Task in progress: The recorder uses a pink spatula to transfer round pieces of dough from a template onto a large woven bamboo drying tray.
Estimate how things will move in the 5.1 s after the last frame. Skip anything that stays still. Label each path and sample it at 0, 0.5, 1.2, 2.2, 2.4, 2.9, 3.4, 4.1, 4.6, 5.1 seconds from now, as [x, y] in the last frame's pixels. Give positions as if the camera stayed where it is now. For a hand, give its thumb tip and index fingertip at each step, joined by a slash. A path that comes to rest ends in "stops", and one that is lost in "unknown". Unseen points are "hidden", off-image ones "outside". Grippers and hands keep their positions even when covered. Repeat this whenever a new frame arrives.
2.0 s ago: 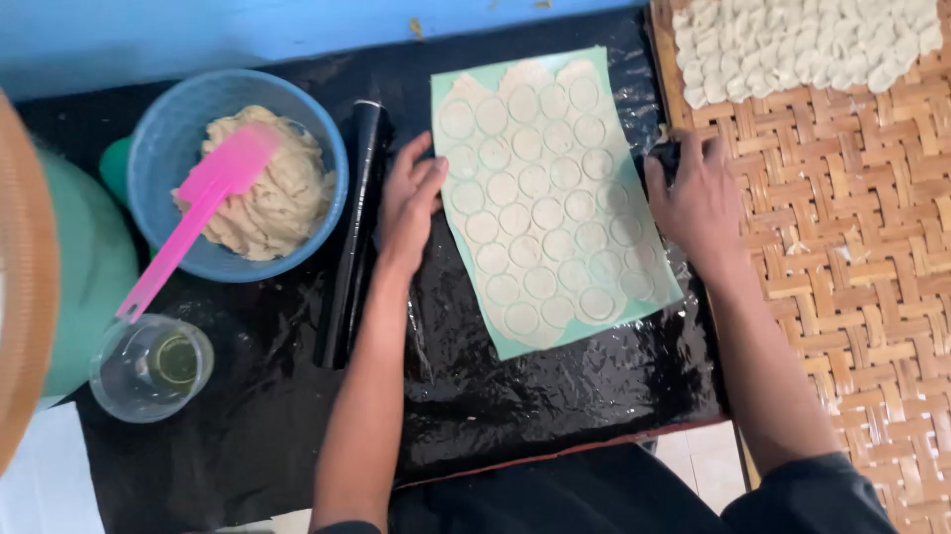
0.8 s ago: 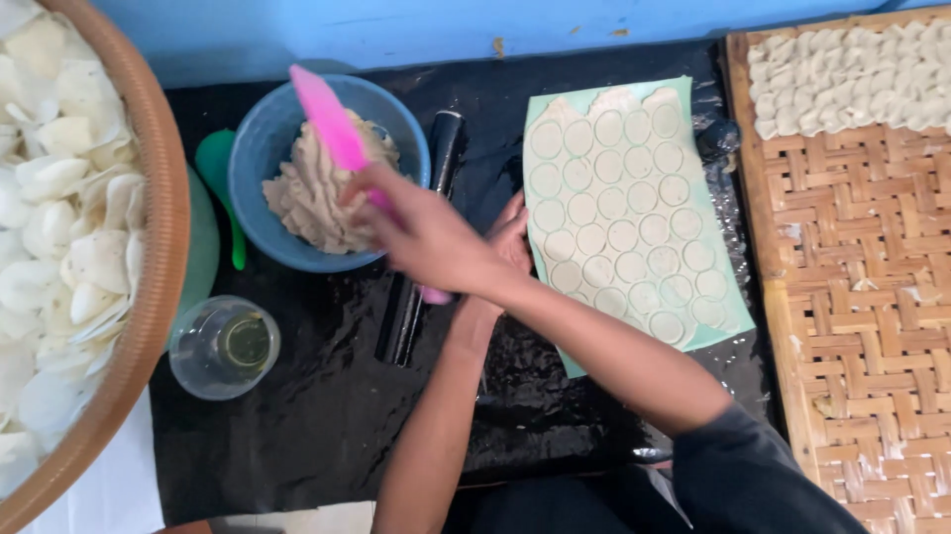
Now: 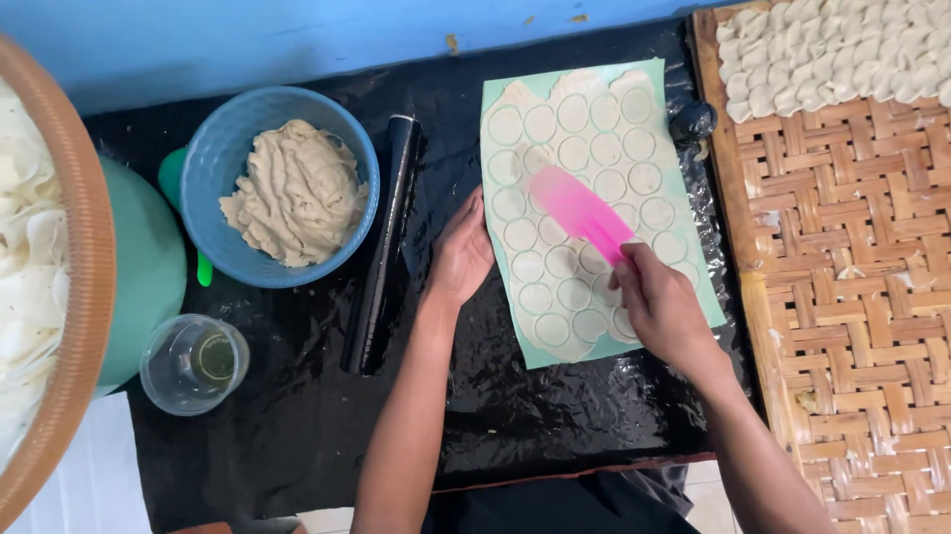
pink spatula: [603, 233] [598, 238] [592, 229] [735, 213] [795, 203] [798, 204] [808, 204] [609, 253] stops
round dough piece: [508, 203] [508, 203] [508, 203] [683, 147] [747, 132] stops
right hand: [618, 270]/[617, 261] [607, 269]/[609, 253] [605, 250]/[608, 242] [744, 241]/[722, 253] [801, 228]/[782, 238] [805, 226]/[790, 232] [811, 237]/[828, 221] [619, 284]/[628, 265] stops

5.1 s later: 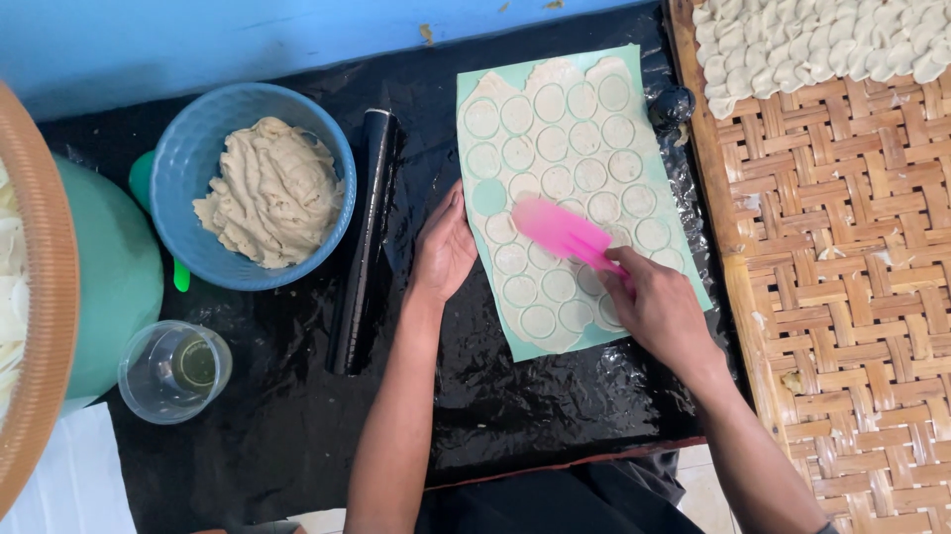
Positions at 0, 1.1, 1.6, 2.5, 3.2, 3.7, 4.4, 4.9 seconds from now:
pink spatula: [588, 246] [747, 199] [790, 174] [627, 234] [614, 227] [608, 227] [711, 201] [807, 165]
round dough piece: [502, 227] [686, 139] [731, 112] [740, 116] stops
round dough piece: [525, 187] [525, 187] [525, 187] [525, 187] [525, 187] [526, 196] [650, 144] [767, 104]
right hand: [603, 274]/[609, 256] [744, 232]/[738, 233] [789, 192]/[794, 193] [634, 266]/[646, 249] [615, 251]/[628, 236] [613, 252]/[621, 238] [719, 242]/[711, 236] [800, 195]/[803, 195]

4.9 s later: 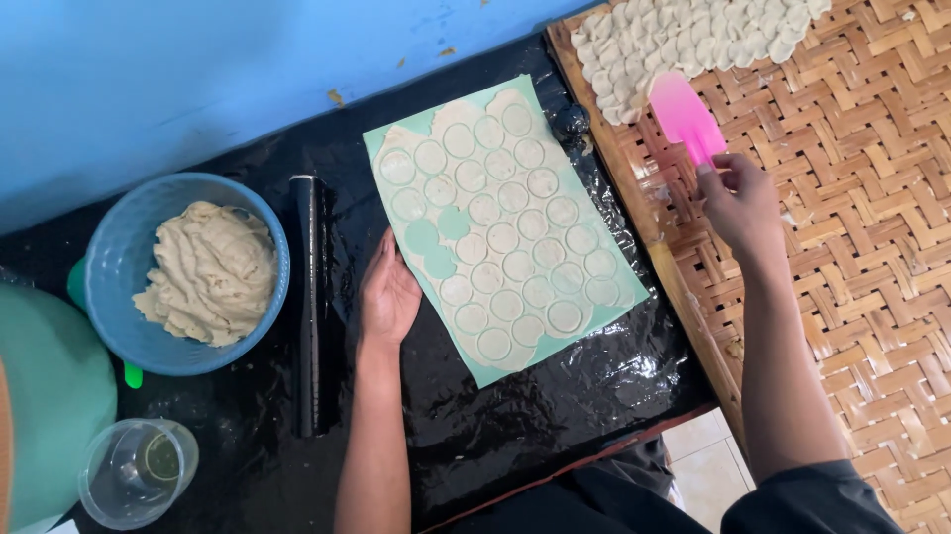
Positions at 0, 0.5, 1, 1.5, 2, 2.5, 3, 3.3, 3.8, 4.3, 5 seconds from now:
pink spatula: [701, 139] [720, 148] [570, 238] [552, 250] [549, 250] [541, 256] [681, 163] [712, 139] [728, 138] [591, 240] [586, 245]
round dough piece: [471, 248] [471, 248] [471, 248] [471, 248] [471, 248] [461, 251] [622, 110] [659, 92] stops
right hand: [702, 168]/[706, 166] [714, 171]/[730, 166] [583, 266]/[591, 248] [564, 276]/[572, 260] [565, 275]/[567, 256] [566, 281]/[559, 274] [687, 197]/[682, 195] [714, 168]/[719, 165] [726, 167]/[740, 161] [602, 267]/[614, 251] [597, 267]/[607, 252]

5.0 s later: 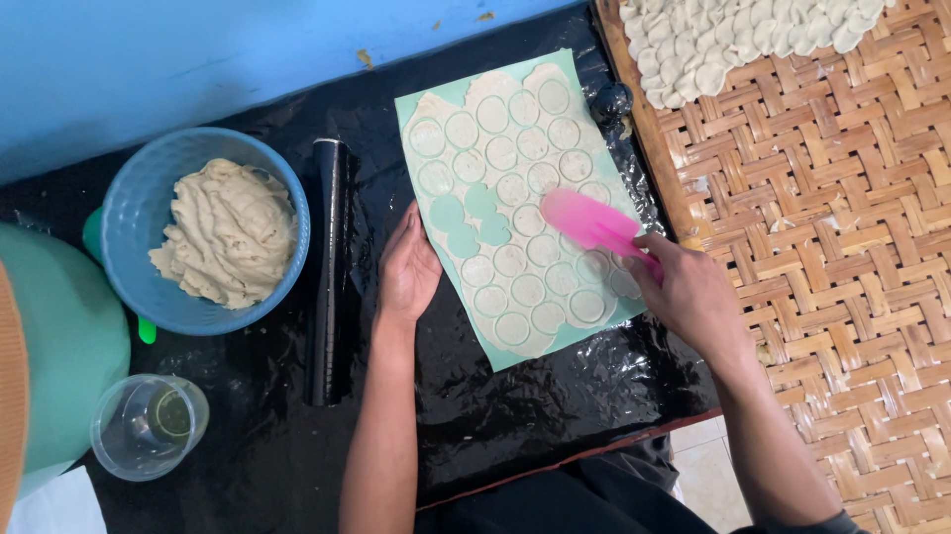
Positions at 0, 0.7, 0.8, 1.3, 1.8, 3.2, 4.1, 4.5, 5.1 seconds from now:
pink spatula: [618, 236] [596, 237] [600, 231] [764, 154] [779, 133] [713, 213] [662, 192] [662, 195] [646, 190]
green template sheet with cut dough: [522, 209] [522, 210] [522, 211] [527, 214] [527, 216] [544, 192] [557, 202] stops
round dough piece: [529, 220] [521, 220] [526, 211] [713, 97] [731, 73] hidden hidden hidden hidden
round dough piece: [532, 142] [532, 142] [532, 142] [532, 142] [532, 142] [532, 142] [532, 142] [532, 142] [587, 145]
left hand: [411, 216]/[435, 184] [411, 216]/[435, 184] [411, 216]/[435, 184] [412, 218]/[437, 189] [412, 220]/[436, 190] [442, 169]/[459, 159] [448, 181]/[469, 157] stops
right hand: [628, 260]/[639, 245] [622, 264]/[620, 254] [628, 265]/[622, 257] [759, 189]/[769, 185] [774, 159]/[780, 160] [709, 244]/[718, 236] [662, 224]/[674, 210] [660, 227]/[672, 216] [655, 221]/[664, 210]

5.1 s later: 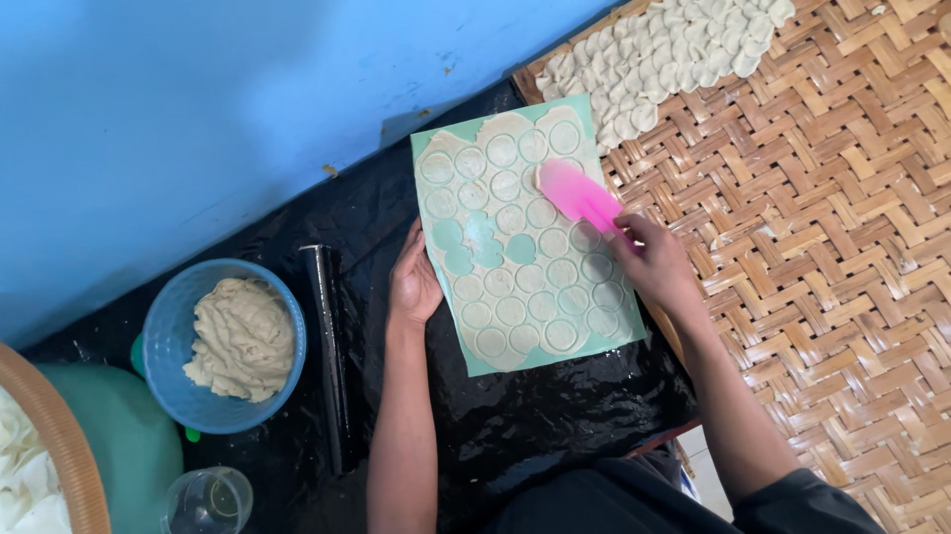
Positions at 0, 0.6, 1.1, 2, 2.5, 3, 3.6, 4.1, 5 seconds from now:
pink spatula: [599, 208] [677, 183] [710, 150] [612, 189] [607, 181] [594, 181] [781, 62] outside [667, 151]
round dough piece: [536, 178] [638, 131] [667, 102] hidden hidden hidden hidden hidden hidden
round dough piece: [533, 145] [533, 145] [533, 145] [533, 145] [533, 145] [528, 146] [748, 9] hidden hidden
right hand: [612, 234]/[621, 222] [681, 220]/[674, 214] [711, 178]/[715, 174] [616, 218]/[625, 203] [611, 208]/[619, 191] [609, 211]/[607, 205] [778, 95]/[776, 94] outside [676, 184]/[681, 168]

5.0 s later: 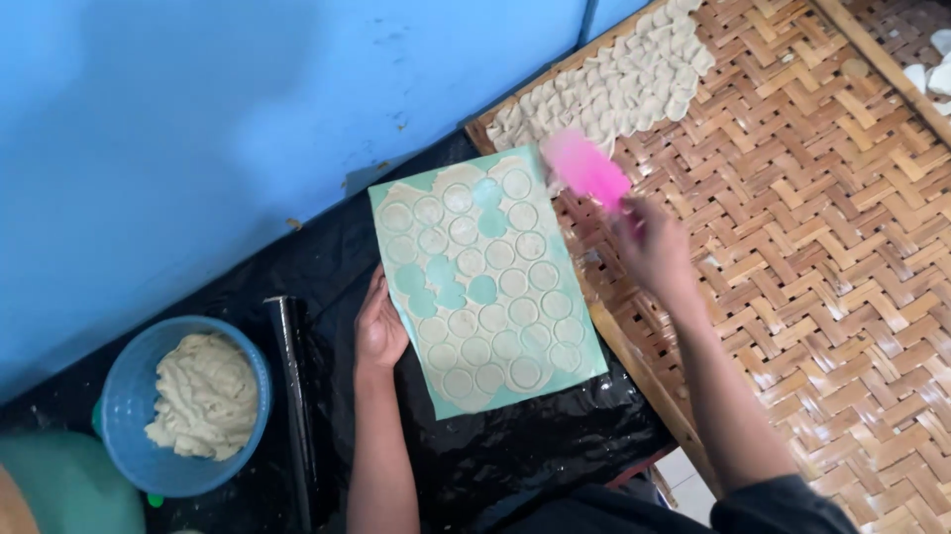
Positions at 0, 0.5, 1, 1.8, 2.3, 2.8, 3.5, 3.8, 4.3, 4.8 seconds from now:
pink spatula: [608, 185] [589, 238] [584, 236] [663, 156] [746, 19] [754, 29] [595, 240] [603, 251] [599, 252] [589, 257]
round dough piece: [523, 217] [523, 217] [523, 217] [621, 110] hidden hidden hidden hidden hidden hidden
right hand: [619, 215]/[622, 200] [597, 266]/[606, 252] [594, 262]/[603, 247] [672, 187]/[663, 184] [741, 44]/[738, 52] [753, 56]/[766, 49] [601, 268]/[610, 253] [610, 280]/[618, 263] [611, 280]/[618, 262] [608, 282]/[609, 267]

